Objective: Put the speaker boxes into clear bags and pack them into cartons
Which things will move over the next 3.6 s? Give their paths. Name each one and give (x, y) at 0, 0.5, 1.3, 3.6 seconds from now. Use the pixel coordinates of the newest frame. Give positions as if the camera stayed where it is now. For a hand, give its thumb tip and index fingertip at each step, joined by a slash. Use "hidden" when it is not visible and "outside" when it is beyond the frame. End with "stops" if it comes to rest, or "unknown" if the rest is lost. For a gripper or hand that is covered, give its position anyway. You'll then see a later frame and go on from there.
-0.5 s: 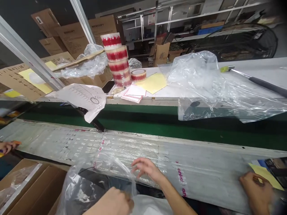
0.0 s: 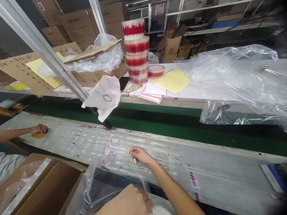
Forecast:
clear plastic bag: (110, 185) (113, 168) (166, 166) hidden
left hand: (147, 211)/(145, 208) (141, 152)/(137, 156) (169, 157)/(166, 152) unknown
right hand: (128, 153)/(130, 155) (148, 150)/(138, 148) (224, 205)/(221, 208) unknown

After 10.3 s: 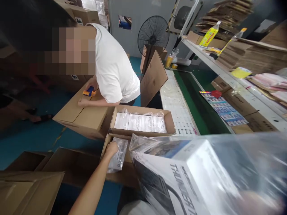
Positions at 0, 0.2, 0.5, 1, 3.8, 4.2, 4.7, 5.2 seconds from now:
white speaker box wrapped in clear plastic: hidden hidden (119, 155) (120, 149) hidden hidden hidden hidden
white Thundertrail Pro speaker box: hidden (171, 175) (172, 150) (150, 150) hidden hidden hidden hidden
clear plastic bag: hidden (180, 163) (182, 145) (152, 146) hidden hidden hidden hidden

